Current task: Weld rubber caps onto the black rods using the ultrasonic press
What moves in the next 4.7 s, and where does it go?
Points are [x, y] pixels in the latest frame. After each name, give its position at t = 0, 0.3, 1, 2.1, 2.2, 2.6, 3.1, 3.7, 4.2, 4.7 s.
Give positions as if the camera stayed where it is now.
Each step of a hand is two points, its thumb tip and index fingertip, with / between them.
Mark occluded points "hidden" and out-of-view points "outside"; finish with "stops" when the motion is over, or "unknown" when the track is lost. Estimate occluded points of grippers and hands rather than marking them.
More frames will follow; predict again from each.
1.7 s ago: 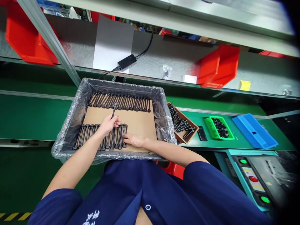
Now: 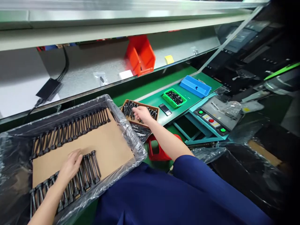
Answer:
bunch of black capped rods: [146, 114] [147, 113] hidden [69, 158] [68, 158] [73, 157] [59, 155] [60, 155] [59, 155] [68, 157]
black rod with cap: hidden hidden hidden hidden hidden [82, 159] [103, 160] [102, 163] [95, 166] [93, 172]
left hand: [83, 155]/[83, 151] [77, 160]/[76, 158] [78, 160]/[76, 161] [75, 157]/[81, 150] [74, 158]/[79, 151] [77, 157]/[80, 153] [65, 155]/[64, 153] [66, 155]/[66, 153] [66, 156]/[66, 154] [74, 157]/[74, 155]
right hand: [124, 116]/[126, 120] [140, 115]/[152, 116] unknown

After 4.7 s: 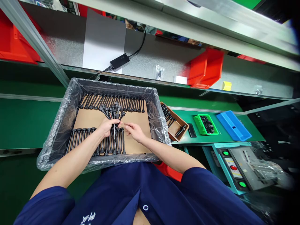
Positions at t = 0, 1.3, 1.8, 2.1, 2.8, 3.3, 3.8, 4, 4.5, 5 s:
bunch of black capped rods: [113, 119] [119, 124] [117, 122] [116, 121] [117, 121] [117, 122] [121, 125] [118, 123] [118, 122] [121, 125]
black rod with cap: hidden [127, 123] [132, 138] [128, 142] [128, 142] [128, 142] hidden hidden hidden hidden
black rod with cap: hidden hidden hidden hidden [135, 136] [130, 140] [131, 141] [131, 141] hidden hidden
black rod with cap: hidden hidden hidden hidden hidden [125, 119] [133, 123] [140, 123] [132, 142] [134, 143]
left hand: [120, 122]/[119, 121] [127, 128]/[127, 128] [123, 126]/[122, 125] [124, 126]/[122, 125] [125, 127]/[123, 124] [125, 127]/[122, 127] [129, 131]/[127, 130] [128, 128]/[123, 126] [126, 125]/[123, 127] [130, 132]/[126, 130]
right hand: [124, 128]/[122, 128] [126, 121]/[126, 125] [131, 141]/[132, 142] [128, 145]/[128, 146] [130, 131]/[135, 129] [127, 137]/[131, 131] [131, 120]/[131, 124] [136, 124]/[137, 125] [133, 144]/[132, 146] [131, 123]/[131, 125]

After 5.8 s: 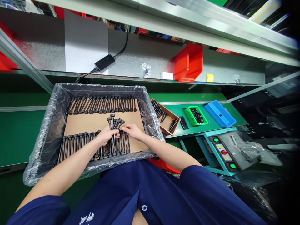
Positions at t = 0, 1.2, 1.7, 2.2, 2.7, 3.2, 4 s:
black rod with cap: [119, 127] [131, 143] [131, 144] hidden hidden hidden hidden
black rod with cap: hidden [117, 125] [130, 126] [131, 139] [132, 140] [132, 140] hidden
black rod with cap: hidden hidden hidden hidden [131, 125] [135, 136] hidden
black rod with cap: hidden hidden hidden hidden hidden [118, 123] [125, 130]
right hand: [122, 129]/[123, 131] [130, 145]/[132, 145] [126, 124]/[130, 127] [129, 137]/[133, 137] [128, 125]/[130, 127] [134, 140]/[135, 142] [124, 128]/[126, 132]

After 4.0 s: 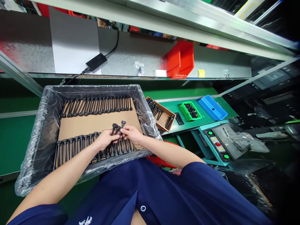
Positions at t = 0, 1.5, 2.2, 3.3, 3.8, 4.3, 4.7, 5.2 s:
black rod with cap: [121, 130] [135, 132] [134, 140] hidden hidden hidden hidden hidden
black rod with cap: hidden [112, 128] [115, 129] [135, 138] stops
bunch of black capped rods: hidden hidden hidden hidden [167, 108] [167, 103] [169, 108] [193, 97]
left hand: [122, 135]/[120, 133] [119, 131]/[117, 134] [120, 130]/[119, 132] [119, 131]/[117, 130] [104, 121]/[99, 120] [100, 131]/[93, 132] [99, 132]/[94, 132] [122, 124]/[116, 123]
right hand: [120, 128]/[123, 132] [136, 135]/[136, 136] [131, 138]/[130, 139] [136, 136]/[136, 137] unknown

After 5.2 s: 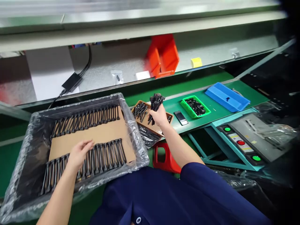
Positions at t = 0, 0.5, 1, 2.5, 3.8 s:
bunch of black capped rods: [155, 106] [63, 162] [34, 177] [38, 167] [42, 168]
black rod with cap: hidden hidden [103, 135] [123, 151] hidden
left hand: [94, 144]/[92, 141] [94, 146]/[96, 140] [88, 147]/[89, 145] [90, 148]/[89, 146] [94, 152]/[90, 153]
right hand: [148, 112]/[150, 105] [91, 155]/[88, 145] [100, 136]/[102, 135] [125, 157]/[127, 158] [128, 152]/[128, 150]

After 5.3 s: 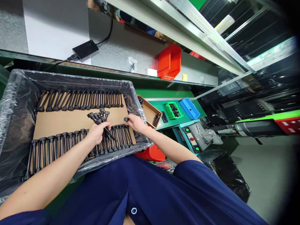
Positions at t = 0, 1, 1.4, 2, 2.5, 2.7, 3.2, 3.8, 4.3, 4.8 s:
bunch of black capped rods: [102, 122] [107, 127] [107, 127] [106, 126] [105, 127] [105, 125] [38, 137] [11, 149] [18, 145] [4, 153]
black rod with cap: hidden [115, 126] [124, 116] [133, 134] hidden hidden hidden hidden hidden hidden
black rod with cap: hidden hidden hidden hidden [132, 129] [128, 124] [69, 110] [40, 117] [48, 118] [48, 118]
black rod with cap: hidden hidden hidden hidden hidden hidden hidden [44, 146] [49, 147] [47, 123]
left hand: [111, 122]/[109, 122] [117, 129]/[115, 126] [116, 128]/[115, 127] [114, 128]/[111, 127] [114, 129]/[112, 127] [115, 126]/[112, 125] [57, 130]/[51, 129] [33, 140]/[28, 142] [38, 137]/[33, 140] [24, 142]/[19, 143]
right hand: [128, 121]/[127, 121] [119, 123]/[117, 124] [123, 115]/[124, 117] [132, 129]/[130, 125] [130, 132]/[130, 129] [123, 122]/[123, 123] [69, 113]/[73, 116] [43, 119]/[44, 121] [40, 145]/[43, 143] [52, 118]/[48, 120]

